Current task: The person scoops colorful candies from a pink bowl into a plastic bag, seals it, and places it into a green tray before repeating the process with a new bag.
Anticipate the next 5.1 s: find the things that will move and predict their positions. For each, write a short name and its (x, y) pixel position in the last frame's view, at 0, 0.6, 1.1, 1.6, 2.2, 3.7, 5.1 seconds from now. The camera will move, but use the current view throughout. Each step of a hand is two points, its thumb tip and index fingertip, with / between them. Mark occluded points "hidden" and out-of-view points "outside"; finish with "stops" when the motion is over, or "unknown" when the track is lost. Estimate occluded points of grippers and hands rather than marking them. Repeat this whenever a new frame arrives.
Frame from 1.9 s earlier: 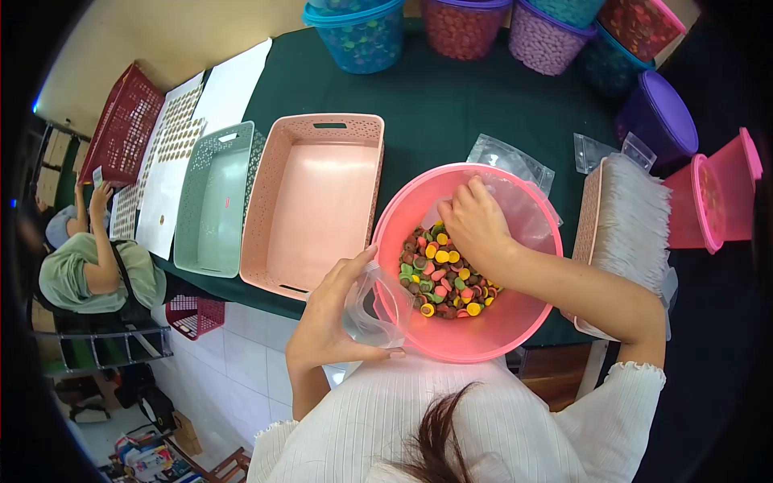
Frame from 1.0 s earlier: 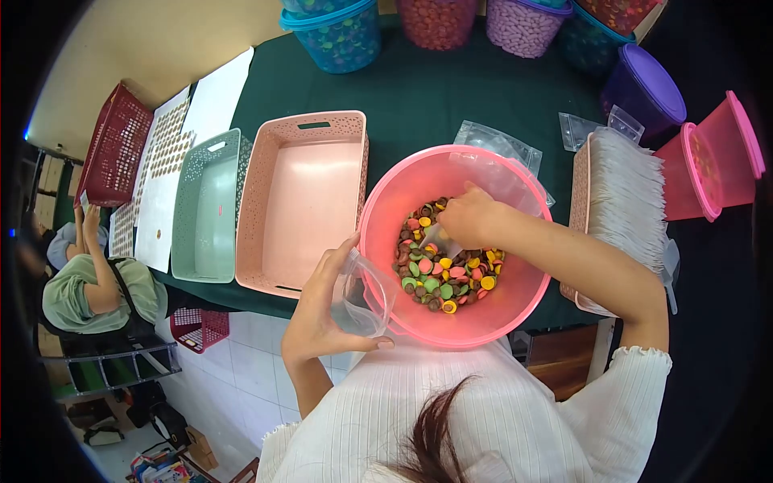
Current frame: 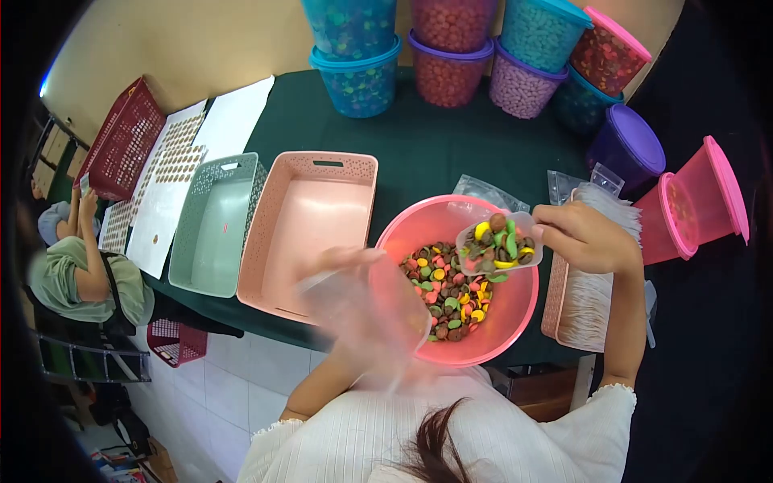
translucent plastic scoop: (499, 244) (485, 239) (435, 271) (425, 261) (430, 262) (455, 265) (505, 191)
clear zip bag: (368, 316) (452, 270) (441, 287) (426, 290) (428, 312) (417, 225) (435, 242)
left hand: (448, 333)/(375, 257) (467, 301)/(428, 234) (468, 300)/(437, 243) (463, 304)/(435, 234) (430, 326)/(454, 260) (444, 242)/(429, 207) (459, 274)/(449, 221)
right hand: (538, 232)/(549, 239) (513, 211)/(533, 217) (490, 271)/(493, 266) (474, 270)/(476, 259) (481, 258)/(495, 260) (469, 256)/(473, 255) (537, 162)/(559, 173)

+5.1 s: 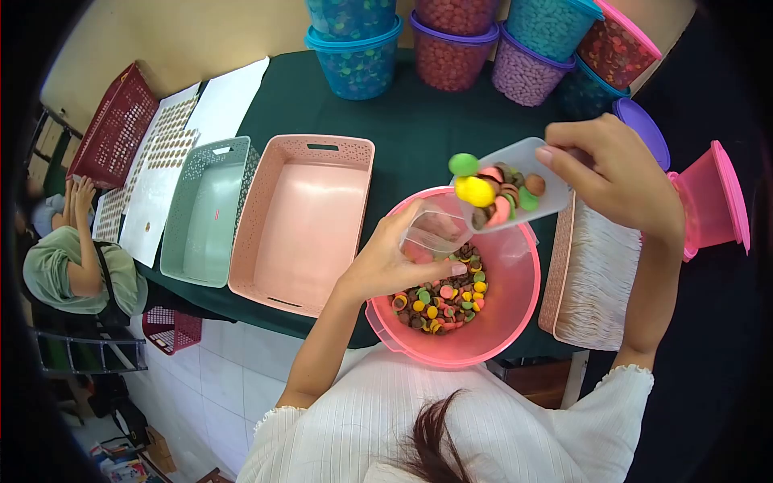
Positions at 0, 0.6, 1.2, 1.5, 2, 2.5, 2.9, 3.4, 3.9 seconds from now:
translucent plastic scoop: (512, 185) (470, 209) (457, 281) stops
clear zip bag: (435, 235) (438, 241) (449, 243) (491, 269) (520, 280) (513, 279) (518, 277) (512, 275) (543, 280)
round green candy: (464, 164) (295, 170) (295, 170) (295, 170) (295, 170) (329, 172) (334, 152) hidden hidden
left hand: (459, 272)/(450, 214) (462, 270)/(457, 214) (464, 279)/(457, 234) (342, 171)/(358, 150) (305, 184)/(306, 179) (329, 187)/(334, 180) (329, 170)/(327, 169) (418, 290)/(430, 258) (449, 312)/(449, 244)
right hand: (551, 156)/(572, 169) (505, 198)/(519, 203) (473, 310)/(479, 241) (473, 315)/(483, 260) (501, 306)/(522, 261) (496, 298)/(515, 259) (496, 296)/(514, 262) (486, 301)/(509, 264) (539, 310)/(554, 257)

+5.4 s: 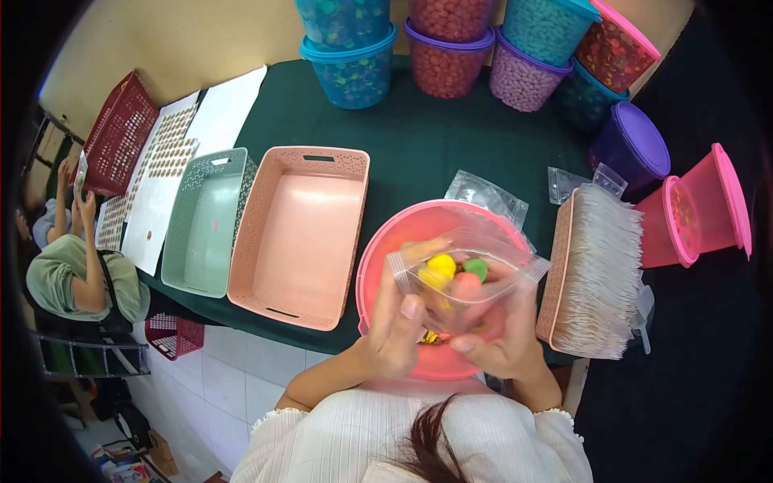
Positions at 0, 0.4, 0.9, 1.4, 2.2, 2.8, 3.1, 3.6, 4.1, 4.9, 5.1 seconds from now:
clear zip bag: (464, 280) (468, 299) (458, 333) (457, 347) (442, 318) (191, 216) (225, 232) stops
clear zip bag: hidden hidden hidden hidden hidden hidden hidden hidden hidden (640, 232) (530, 184)
left hand: (412, 297)/(438, 245) (432, 286)/(454, 270) (445, 331)/(451, 319) (457, 355)/(460, 339) (421, 306)/(443, 290) (199, 246)/(201, 233) (203, 235)/(225, 209) (424, 339)/(429, 313) (403, 313)/(406, 289) (421, 310)/(434, 295) (426, 306)/(444, 277)
right hand: (447, 337)/(484, 262) (506, 298)/(488, 271) (468, 327)/(475, 316) (456, 340)/(484, 299) (478, 317)/(480, 306) (538, 288)/(549, 260) (593, 277)/(598, 261) (618, 316)/(615, 312) (594, 304)/(601, 287) (681, 246)/(680, 244) (545, 285)/(561, 288)

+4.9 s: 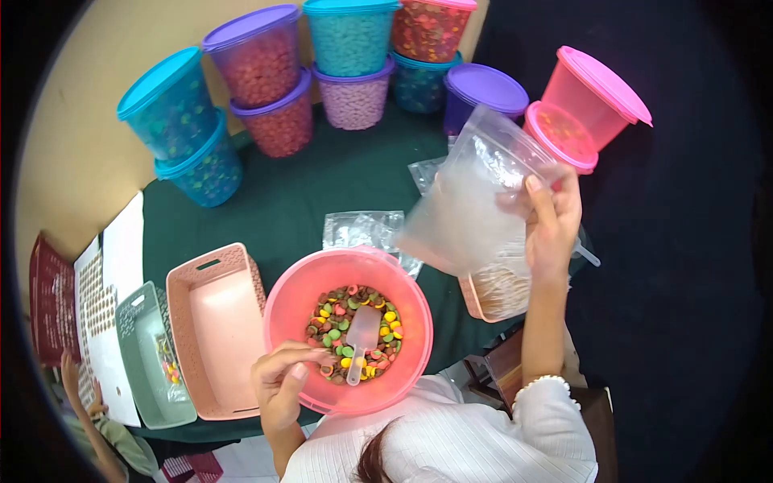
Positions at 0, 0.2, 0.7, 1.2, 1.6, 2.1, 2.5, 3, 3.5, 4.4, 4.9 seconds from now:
clear zip bag: (481, 193) (315, 233) (283, 285) (291, 315) (258, 303) (250, 290) (271, 281) (301, 322) (335, 306) (332, 322) (302, 345)
left hand: (302, 368)/(313, 349) (289, 367)/(303, 335) (293, 343)/(296, 326) (345, 375)/(335, 371) (357, 388)/(343, 391) (336, 379)/(323, 362) (303, 346)/(296, 331) (340, 371)/(312, 387) (289, 380)/(268, 366) (267, 333)/(259, 339) (245, 382)/(199, 355)
right hand: (536, 177)/(535, 175) (377, 307)/(390, 303) (334, 338)/(326, 331) (348, 377)/(319, 336) (353, 359)/(324, 334) (325, 317)/(321, 306) (323, 362)/(298, 338) (335, 379)/(323, 351) (378, 328)/(371, 313) (395, 312)/(376, 283) (367, 324)/(332, 301)

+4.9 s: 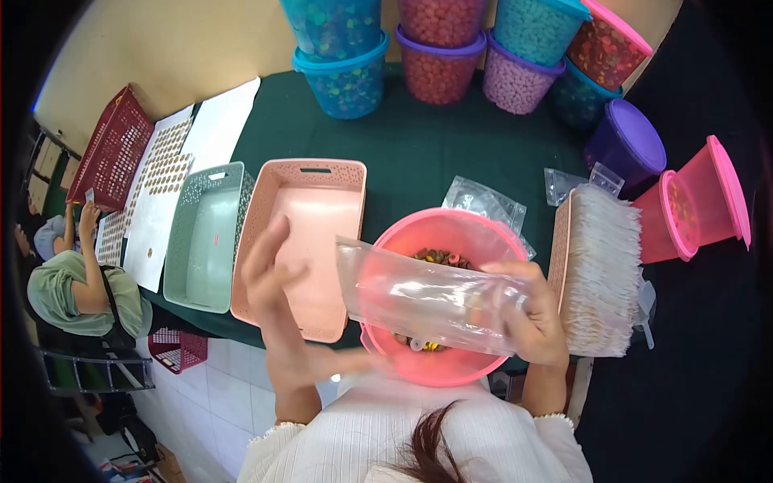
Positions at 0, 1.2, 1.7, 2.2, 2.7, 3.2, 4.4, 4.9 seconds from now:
translucent plastic scoop: (423, 334) (457, 277) (435, 250) (422, 299) (476, 293) (505, 269) (447, 308) (443, 323)
clear zip bag: (429, 298) (347, 349) (355, 356) (355, 357) (255, 340) (432, 291) (405, 273) (407, 280)
left hand: (372, 320)/(327, 268) (362, 398)/(350, 301) (356, 401)/(373, 327) (350, 403)/(373, 324) (251, 400)/(200, 238) (443, 331)/(424, 237) (410, 305)/(390, 226) (414, 312)/(391, 230)
right hand: (505, 304)/(490, 268) (470, 304)/(474, 292) (459, 260)/(457, 248) (439, 299)/(448, 295) (519, 290)/(528, 293) (553, 259)/(563, 262) (463, 318)/(465, 308) (461, 316)/(464, 314)

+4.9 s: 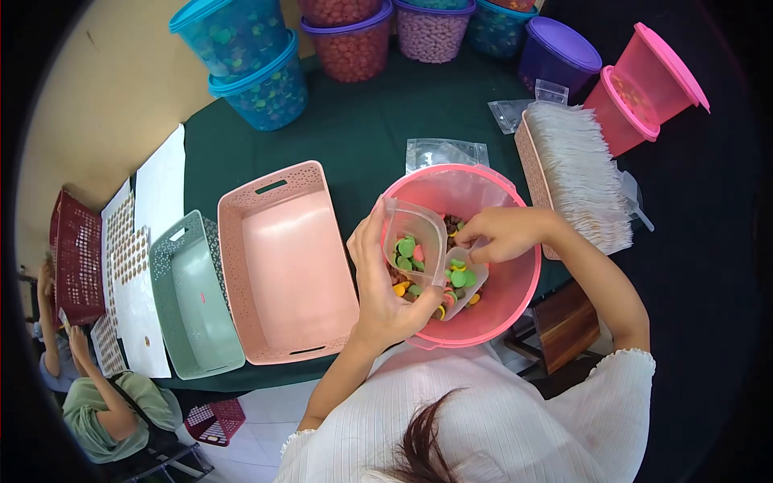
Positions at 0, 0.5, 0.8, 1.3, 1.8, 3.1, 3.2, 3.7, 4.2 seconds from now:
translucent plastic scoop: (460, 278) (516, 180) (450, 228) (530, 154) (459, 239) (493, 206) (461, 240) (494, 213) (505, 220)
clear zip bag: (414, 246) (427, 245) (432, 255) (423, 242) (391, 246) (441, 260) (442, 266) (441, 262) (385, 253)
left hand: (434, 276)/(379, 203) (462, 282)/(386, 201) (463, 281)/(415, 203) (443, 279)/(398, 206) (403, 281)/(361, 208) (466, 290)/(414, 209) (466, 291)/(417, 209) (461, 288)/(418, 209) (369, 264)/(335, 190)
right hand: (474, 263)/(475, 261) (553, 154)/(564, 156) (492, 214)/(501, 200) (567, 164)/(563, 139) (473, 240)/(472, 228) (523, 188)/(538, 177) (493, 225)/(509, 213) (536, 186)/(539, 178) (545, 207)/(545, 197)

